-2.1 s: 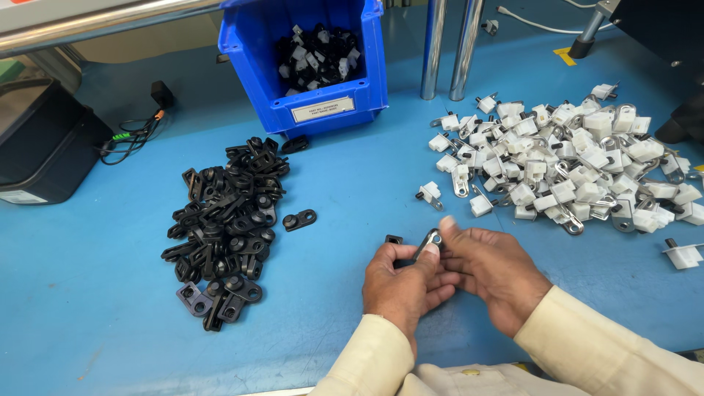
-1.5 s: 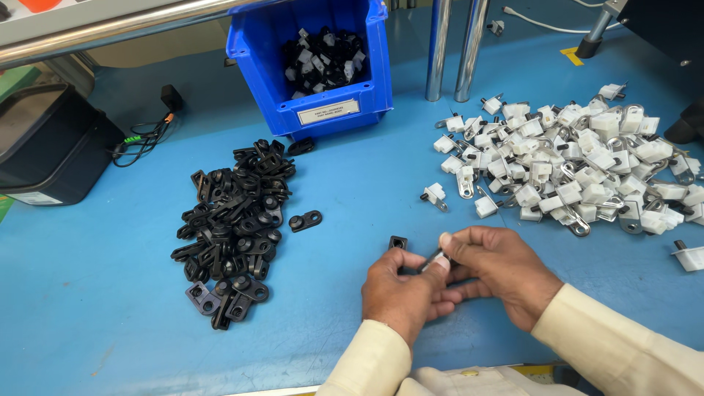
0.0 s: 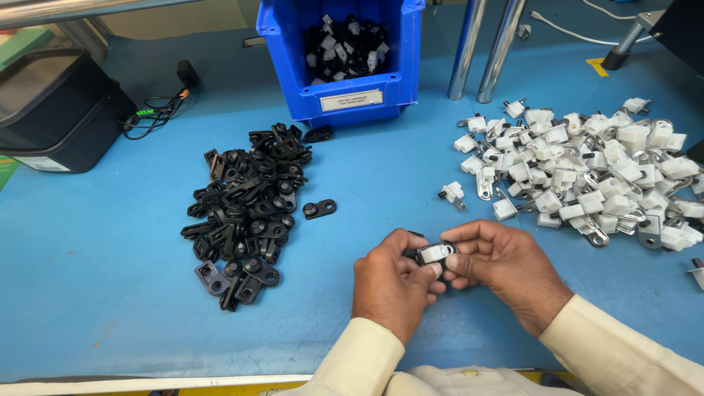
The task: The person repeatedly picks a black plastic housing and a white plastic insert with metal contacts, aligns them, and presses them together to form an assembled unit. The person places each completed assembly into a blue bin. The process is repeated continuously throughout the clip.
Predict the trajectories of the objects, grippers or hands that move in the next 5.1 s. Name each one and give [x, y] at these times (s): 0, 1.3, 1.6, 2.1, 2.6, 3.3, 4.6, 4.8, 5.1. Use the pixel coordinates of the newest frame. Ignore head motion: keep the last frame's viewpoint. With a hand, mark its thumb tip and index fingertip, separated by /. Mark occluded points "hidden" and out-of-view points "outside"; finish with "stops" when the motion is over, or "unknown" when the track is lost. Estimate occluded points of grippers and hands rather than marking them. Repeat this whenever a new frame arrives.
black plastic housing: [415, 235] [415, 252] [408, 259] [437, 265] [443, 273] [439, 274] [447, 274] stops
white insert with metal contact: [452, 194] [446, 211] [454, 233] [463, 231] [446, 255] [443, 265] [439, 251] stops
left hand: [433, 268]/[429, 252] [411, 248]/[402, 241] [405, 255]/[394, 243] [428, 253]/[415, 253] [437, 269]/[422, 273] [424, 256]/[427, 269] [439, 266]/[435, 283] [426, 260]/[430, 275] [442, 267]/[436, 281]
right hand: [452, 258]/[443, 240] [440, 221]/[436, 200] [452, 240]/[452, 218] [465, 241]/[464, 222] [447, 266]/[450, 243] [448, 275]/[447, 252] [441, 255]/[433, 244] [439, 257]/[437, 243] [442, 256]/[440, 245]

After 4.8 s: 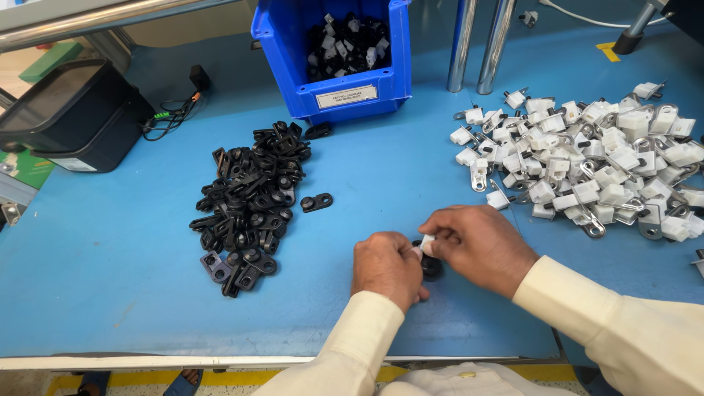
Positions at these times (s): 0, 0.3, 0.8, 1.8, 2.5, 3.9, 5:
black plastic housing: [429, 263] [431, 265] [430, 259] [427, 259] [411, 259] [421, 249] [436, 251]
white insert with metal contact: [427, 244] [430, 244] [426, 247] [421, 253] [407, 255] [417, 247] [436, 251]
left hand: [414, 250]/[418, 265] [429, 257]/[423, 271] [434, 257]/[424, 267] [434, 264]/[422, 244] [415, 265]/[406, 247] [430, 253]/[409, 240] [427, 252]/[427, 253]
right hand: [427, 248]/[427, 234] [431, 246]/[430, 236] [424, 243]/[432, 246] [425, 239]/[439, 265] [430, 263]/[427, 255] [445, 245]/[437, 265] [455, 227]/[444, 240]

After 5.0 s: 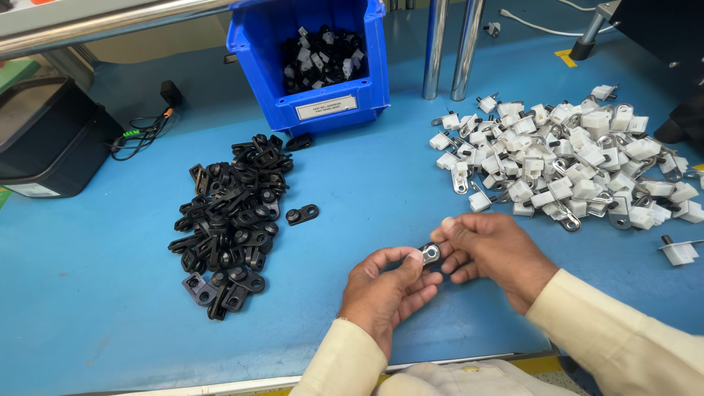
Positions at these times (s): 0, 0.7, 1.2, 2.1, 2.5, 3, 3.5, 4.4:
black plastic housing: [427, 255] [423, 253] [428, 245] [418, 248] [417, 267] [428, 266] [420, 257] [306, 44]
white insert with metal contact: [427, 255] [425, 253] [430, 245] [417, 249] [420, 269] [427, 265] [419, 251] [299, 47]
left hand: [418, 257]/[418, 257] [425, 255]/[419, 260] [429, 246]/[424, 253] [423, 245]/[416, 256] [430, 266]/[418, 274] [424, 264]/[421, 275] [430, 274]/[404, 243] [330, 279]/[324, 261]
right hand: [443, 230]/[433, 244] [452, 218]/[444, 242] [439, 229]/[438, 250] [439, 242]/[426, 259] [429, 246]/[429, 255] [432, 266]/[421, 250] [439, 254]/[430, 244] [370, 112]/[368, 103]

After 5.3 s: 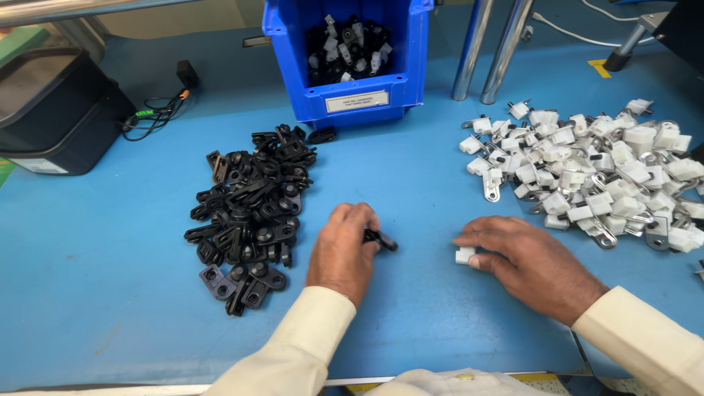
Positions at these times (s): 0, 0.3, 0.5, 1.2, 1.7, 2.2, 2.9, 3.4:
black plastic housing: [381, 239] [376, 248] [371, 261] [376, 249] [381, 255] [433, 263] [431, 263] [426, 263]
white insert with metal contact: [466, 255] [486, 259] [484, 256] [444, 245] [440, 247] [434, 242] [429, 253] [423, 250]
left hand: [376, 248]/[372, 226] [364, 251]/[360, 239] [356, 247]/[345, 234] [372, 250]/[356, 251] [370, 251]/[363, 254] [418, 255]/[409, 259] [408, 247]/[412, 260] [406, 248]/[410, 260]
right hand: [468, 262]/[455, 240] [480, 274]/[476, 253] [476, 272]/[485, 261] [436, 255]/[433, 230] [434, 254]/[436, 234] [436, 254]/[437, 235] [433, 264]/[429, 242] [426, 256]/[421, 240]

